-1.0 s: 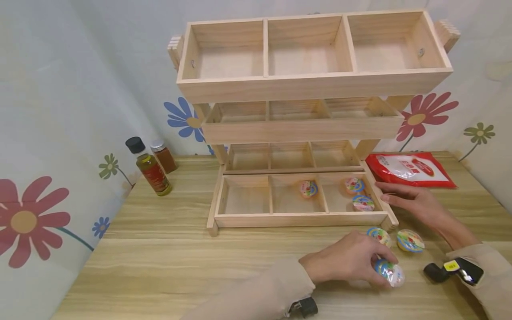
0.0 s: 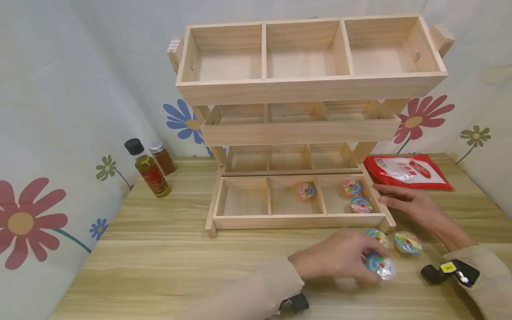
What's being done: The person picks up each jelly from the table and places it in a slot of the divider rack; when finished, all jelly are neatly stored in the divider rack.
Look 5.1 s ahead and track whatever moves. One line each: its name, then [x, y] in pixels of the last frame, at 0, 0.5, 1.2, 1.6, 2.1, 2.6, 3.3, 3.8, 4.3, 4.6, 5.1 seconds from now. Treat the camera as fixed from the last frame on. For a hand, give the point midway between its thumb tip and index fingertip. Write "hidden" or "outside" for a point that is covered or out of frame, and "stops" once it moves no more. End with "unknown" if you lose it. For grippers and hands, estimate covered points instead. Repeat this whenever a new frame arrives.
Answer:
pink jelly cup: [381, 266] [359, 236] [326, 203] [318, 197] [312, 196] [307, 197] [306, 203] stops
left hand: [375, 265] [352, 236] [322, 204] [314, 199] [308, 196] [303, 198] [301, 202] stops

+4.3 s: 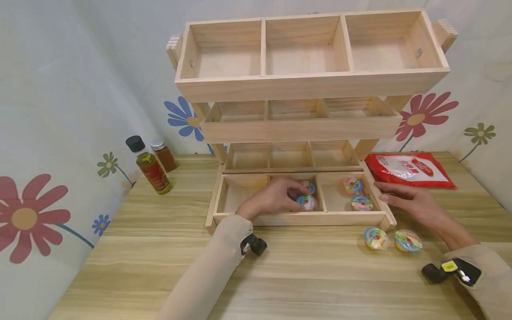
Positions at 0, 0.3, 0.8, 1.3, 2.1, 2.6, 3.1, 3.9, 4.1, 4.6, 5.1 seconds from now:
left hand: [301, 202] [301, 202] [301, 202] [301, 203] [299, 197] [333, 206] [363, 222] [369, 235] [369, 237] [370, 238] [372, 241]

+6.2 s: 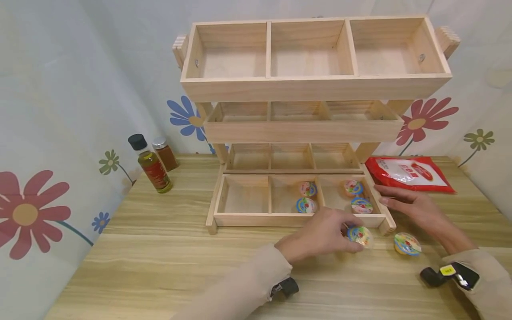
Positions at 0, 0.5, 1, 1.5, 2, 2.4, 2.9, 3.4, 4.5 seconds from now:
yellow jelly cup: [359, 236] [335, 222] [294, 200] [264, 183] [257, 181] [256, 183] [258, 186] stops
left hand: [355, 235] [330, 221] [291, 199] [263, 183] [255, 180] [254, 182] [255, 185] [254, 186] [257, 181]

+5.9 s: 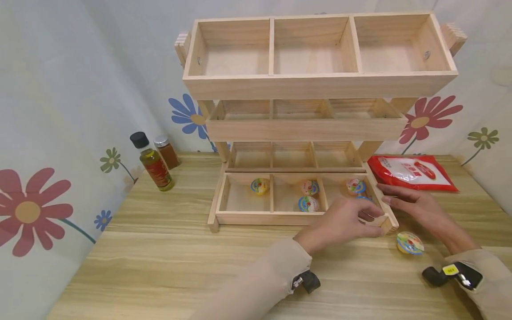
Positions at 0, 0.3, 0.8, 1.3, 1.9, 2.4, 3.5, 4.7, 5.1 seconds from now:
left hand: [374, 222] [390, 232] [398, 237] [401, 239] [402, 241] [403, 242] [407, 245] [404, 248] [399, 247]

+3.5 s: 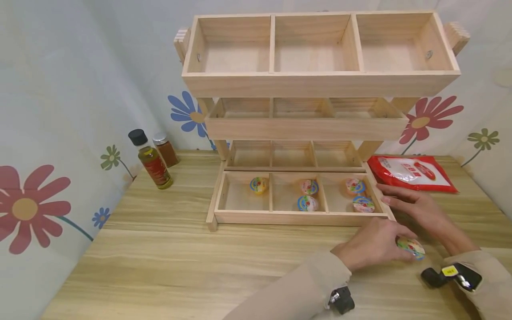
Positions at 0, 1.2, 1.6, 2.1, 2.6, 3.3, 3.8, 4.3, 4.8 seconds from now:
yellow jelly cup: [410, 247] [409, 249] [403, 247] [369, 233] [332, 220] [284, 192] [261, 180] [254, 182] [251, 185]
left hand: [406, 246] [403, 249] [398, 247] [365, 233] [326, 219] [280, 193] [260, 180] [252, 179] [248, 183]

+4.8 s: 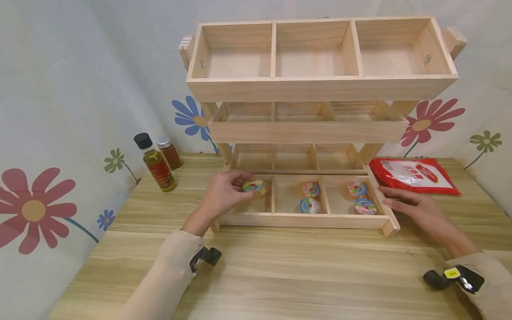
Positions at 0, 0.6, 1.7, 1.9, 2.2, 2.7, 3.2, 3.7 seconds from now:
yellow jelly cup: [253, 187] [256, 195] [260, 203] stops
left hand: [250, 185] [255, 194] [258, 202] stops

